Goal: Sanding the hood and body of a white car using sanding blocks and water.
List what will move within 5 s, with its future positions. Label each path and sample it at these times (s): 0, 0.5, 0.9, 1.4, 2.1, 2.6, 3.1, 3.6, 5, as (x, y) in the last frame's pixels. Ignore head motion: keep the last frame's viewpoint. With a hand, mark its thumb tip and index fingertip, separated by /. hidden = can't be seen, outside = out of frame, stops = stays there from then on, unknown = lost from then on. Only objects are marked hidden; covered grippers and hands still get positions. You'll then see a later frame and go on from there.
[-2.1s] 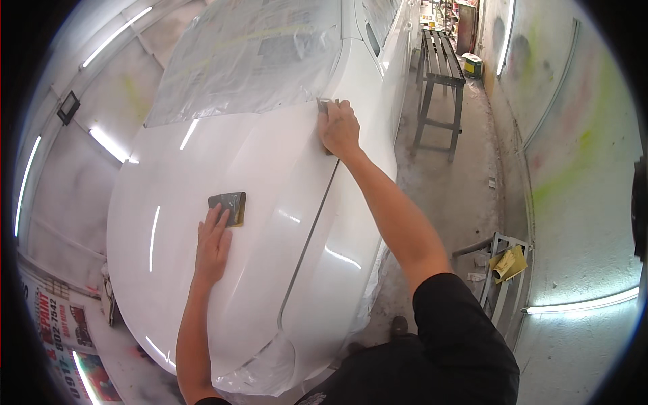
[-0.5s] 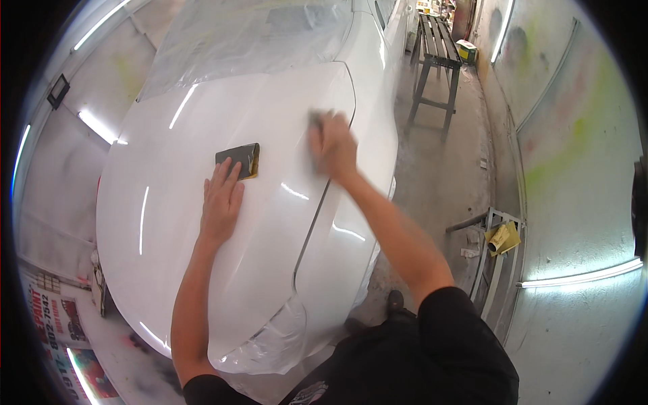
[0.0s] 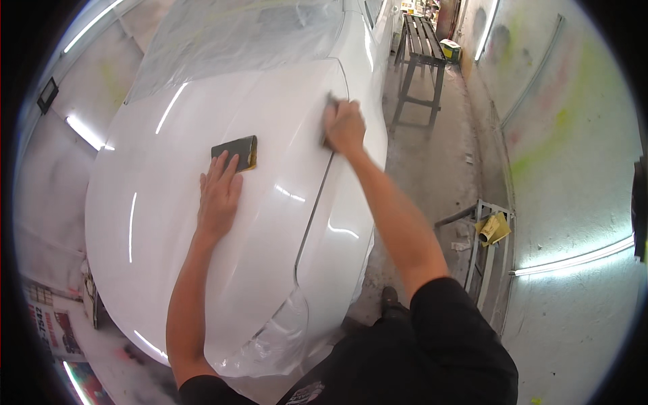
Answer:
sanding block wrapped in dark sandpaper: (331, 123) (328, 128) (323, 130) (315, 144) (341, 97) (326, 107) (299, 142) (311, 122) (327, 129)
right hand: (323, 114)/(331, 115) (322, 123)/(331, 123) (323, 122)/(330, 122) (311, 135)/(319, 135) (341, 90)/(348, 91) (316, 104)/(323, 97) (307, 119)/(312, 106) (313, 105)/(317, 99) (314, 129)/(322, 124)

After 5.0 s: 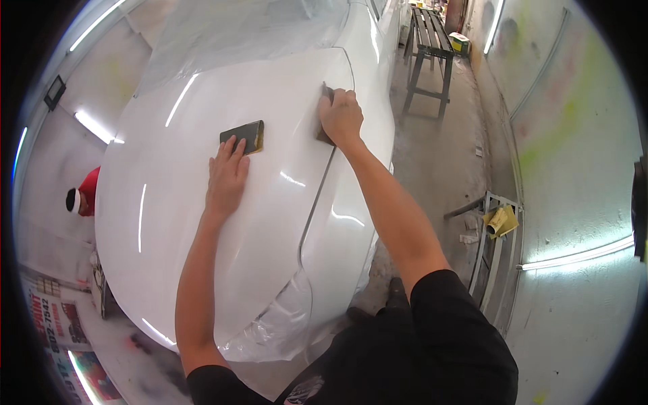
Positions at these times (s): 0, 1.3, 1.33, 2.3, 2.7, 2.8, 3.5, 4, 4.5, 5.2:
sanding block wrapped in dark sandpaper: (327, 114) (326, 87) (326, 92) (310, 127) (301, 132) (329, 94) (297, 161) (291, 167) (283, 191) (273, 206)
left hand: (240, 163)/(236, 147) (232, 170)/(231, 153) (231, 172)/(229, 154) (231, 166)/(227, 149) (229, 173)/(222, 156) (232, 185)/(220, 168) (293, 260)/(270, 265) (293, 261)/(270, 270) (294, 261)/(273, 276) (297, 259)/(278, 284)
right hand: (314, 114)/(322, 110) (327, 83)/(330, 74) (325, 90)/(328, 80) (314, 133)/(299, 125) (310, 137)/(295, 134) (325, 116)/(311, 114) (312, 170)/(298, 180) (306, 172)/(292, 183) (300, 194)/(287, 205) (284, 208)/(276, 231)

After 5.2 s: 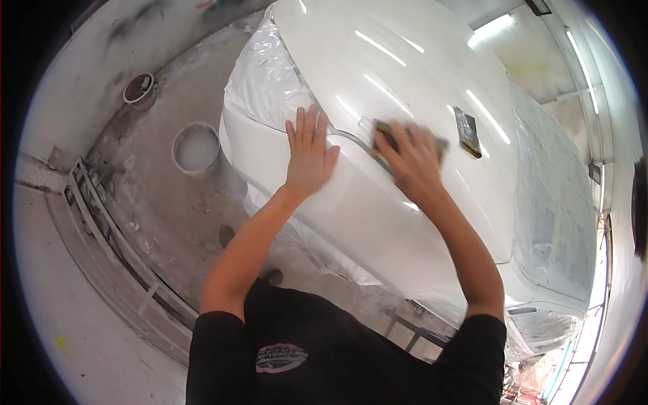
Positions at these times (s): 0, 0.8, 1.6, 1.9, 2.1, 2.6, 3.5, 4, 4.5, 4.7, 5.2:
sanding block wrapped in dark sandpaper: (408, 145) (382, 124) (364, 108) (384, 125) (366, 115) (418, 166) (445, 169) (440, 164) (428, 141) (463, 196) (465, 205)
left hand: (340, 145)/(324, 112) (343, 150)/(318, 112) (342, 155)/(313, 117) (340, 155)/(312, 118) (338, 156)/(309, 119) (340, 156)/(321, 117) (339, 171)/(333, 122) (339, 173)/(331, 122) unknown
right hand: (399, 156)/(383, 135) (372, 133)/(352, 109) (364, 125)/(348, 107) (375, 134)/(355, 118) (368, 132)/(348, 117) (410, 169)/(396, 145) (438, 179)/(436, 156) (429, 174)/(426, 153) (420, 155)/(414, 133) (449, 192)/(449, 172) (453, 201)/(454, 181)

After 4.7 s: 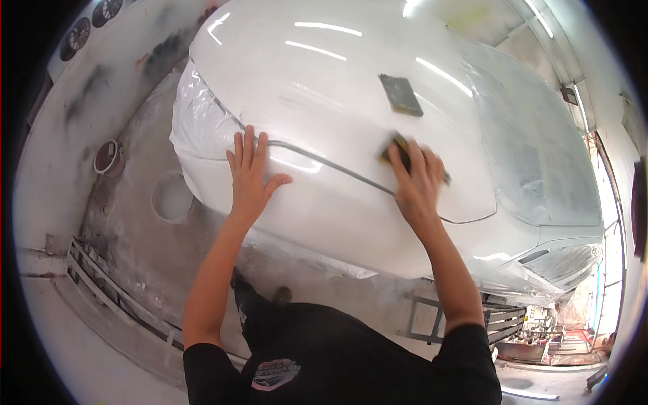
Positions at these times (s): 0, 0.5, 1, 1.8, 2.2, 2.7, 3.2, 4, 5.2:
sanding block wrapped in dark sandpaper: (411, 162) (416, 170) (436, 188) (411, 173) (336, 135) (384, 161) (348, 140) (395, 170) (407, 177)
right hand: (396, 163)/(386, 143) (402, 170)/(395, 149) (415, 188)/(409, 170) (401, 185)/(393, 168) (329, 146)/(312, 132) (367, 168)/(353, 158) (345, 155)/(326, 145) (375, 172)/(363, 162) (400, 193)/(392, 181)

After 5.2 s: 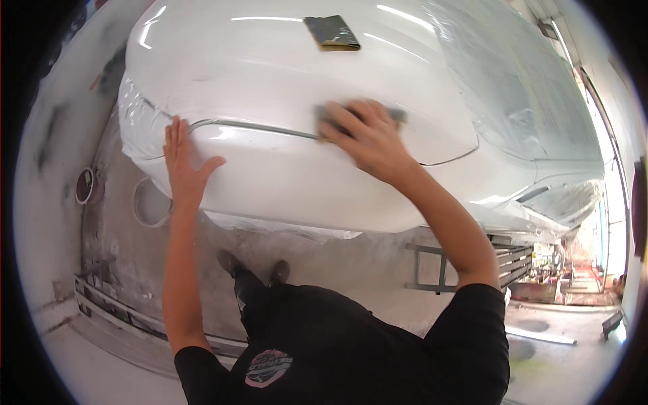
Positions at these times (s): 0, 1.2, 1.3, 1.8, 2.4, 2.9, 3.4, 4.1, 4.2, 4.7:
sanding block wrapped in dark sandpaper: (359, 122) (472, 169) (471, 171) (431, 148) (401, 136) (369, 124) (327, 99) (214, 46) (214, 48) (217, 53)
left hand: (226, 158)/(188, 120) (221, 152)/(190, 113) (219, 151)/(189, 113) (221, 154)/(186, 116) (229, 155)/(187, 119) (233, 154)/(191, 118) (236, 155)/(194, 116) (241, 156)/(200, 116) (236, 159)/(196, 120) unknown
right hand: (355, 141)/(341, 129) (447, 174)/(447, 164) (451, 174)/(451, 165) (414, 159)/(411, 147) (379, 151)/(370, 136) (351, 131)/(337, 116) (308, 107)/(285, 96) (218, 64)/(193, 60) (218, 69)/(194, 63) (224, 69)/(202, 64)

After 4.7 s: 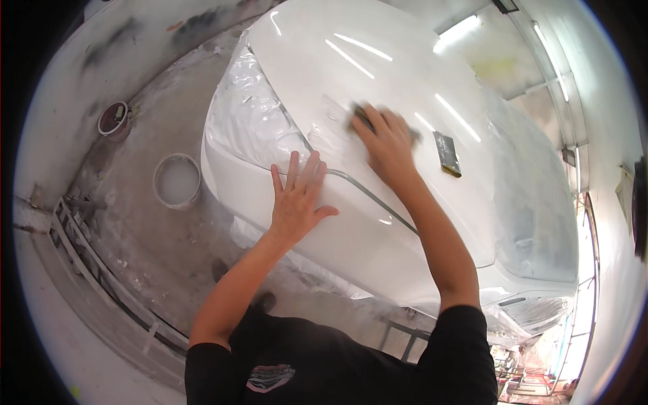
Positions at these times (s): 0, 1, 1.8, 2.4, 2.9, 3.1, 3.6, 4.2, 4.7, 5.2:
sanding block wrapped in dark sandpaper: (382, 127) (401, 164) (341, 101) (352, 144) (343, 125) (321, 82) (313, 87) (340, 136) (356, 151) (358, 148)
right hand: (378, 142)/(365, 126) (384, 158)/(374, 141) (333, 119)/(323, 104) (333, 144)/(321, 128) (328, 131)/(316, 117) (307, 100)/(294, 89) (308, 104)/(293, 92) (328, 140)/(315, 122) (343, 158)/(331, 141) (345, 157)/(331, 142)

